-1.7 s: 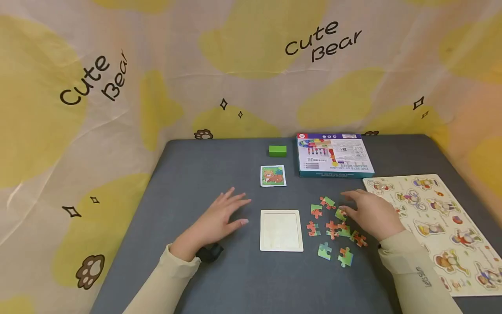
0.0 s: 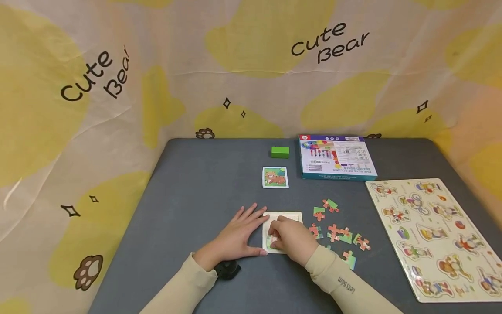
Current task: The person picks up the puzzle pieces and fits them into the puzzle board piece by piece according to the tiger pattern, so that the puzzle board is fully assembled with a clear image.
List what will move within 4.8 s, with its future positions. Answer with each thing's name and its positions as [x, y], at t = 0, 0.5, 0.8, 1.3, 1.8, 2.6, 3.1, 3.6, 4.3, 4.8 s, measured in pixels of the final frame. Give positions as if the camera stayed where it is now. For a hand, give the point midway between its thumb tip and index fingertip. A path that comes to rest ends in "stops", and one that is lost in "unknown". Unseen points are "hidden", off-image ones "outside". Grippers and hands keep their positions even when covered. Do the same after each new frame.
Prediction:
green and orange jigsaw piece: [330, 205] [330, 205] [330, 205] [330, 204] [332, 198] [279, 241] [278, 244] [278, 241] stops
right hand: [267, 242] [271, 248] [285, 243] [332, 210] [325, 202] [279, 243] [277, 253] stops

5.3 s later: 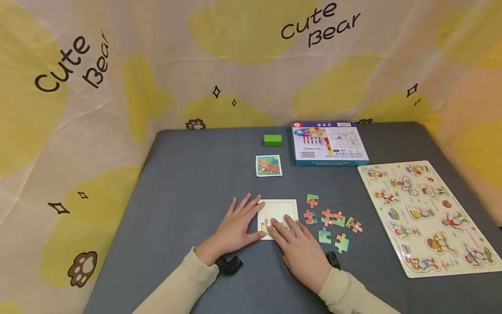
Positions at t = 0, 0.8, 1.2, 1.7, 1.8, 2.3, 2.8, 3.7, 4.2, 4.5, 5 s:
green and orange jigsaw piece: [312, 200] [312, 200] [312, 200] [315, 201] [317, 201] [287, 222] [285, 227] stops
right hand: [273, 241] [310, 208] [309, 225] [306, 202] [308, 204] [281, 224] [281, 229] [279, 245] [280, 243] stops

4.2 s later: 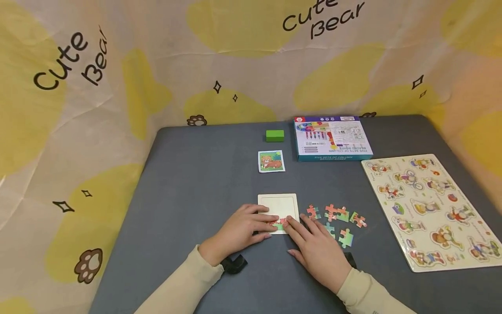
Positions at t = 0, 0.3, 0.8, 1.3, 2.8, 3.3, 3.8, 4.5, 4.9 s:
orange and teal jigsaw piece: [313, 212] [313, 212] [313, 212] [313, 212] [289, 205] [286, 214] stops
right hand: [284, 239] [286, 239] [287, 239] [287, 241] [286, 208] [283, 214] [284, 214] [289, 223] [289, 227]

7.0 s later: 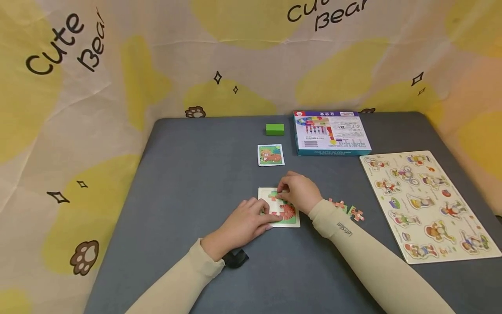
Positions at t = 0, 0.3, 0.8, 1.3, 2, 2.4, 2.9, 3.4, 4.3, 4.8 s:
orange jigsaw piece: [332, 202] [332, 202] [332, 202] [330, 203] [285, 183] [279, 199] [278, 205] stops
left hand: [273, 223] [273, 223] [273, 222] [273, 223] [273, 224] [273, 224] [272, 225] [270, 219] [267, 206] [266, 205]
right hand: [275, 196] [292, 192] [350, 216] [325, 204] [285, 185] [277, 197] [273, 204] [275, 209] [277, 212] [278, 212]

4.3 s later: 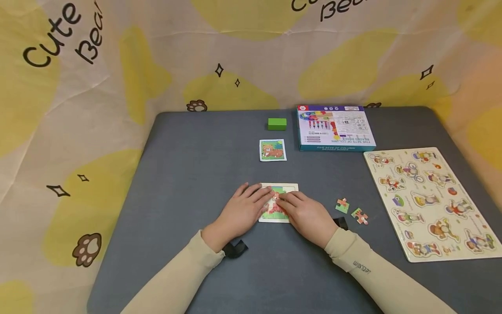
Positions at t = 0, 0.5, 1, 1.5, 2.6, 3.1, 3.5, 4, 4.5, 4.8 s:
orange jigsaw piece with green edge: [360, 216] [360, 216] [360, 216] [360, 216] [360, 216] [360, 216] [358, 214] [343, 204] [284, 192] [272, 196]
right hand: [278, 208] [278, 209] [280, 206] [280, 206] [278, 207] [286, 201] [355, 215] [339, 211] [285, 193] [270, 195]

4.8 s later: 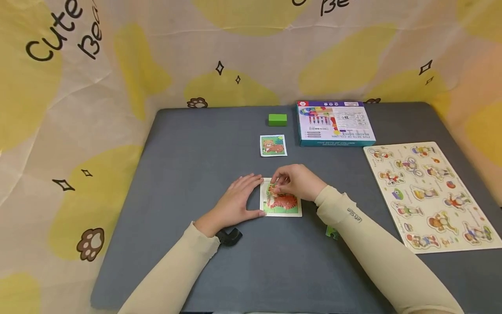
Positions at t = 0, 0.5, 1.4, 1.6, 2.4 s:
right hand: [271, 189] [267, 196] [306, 188] unknown

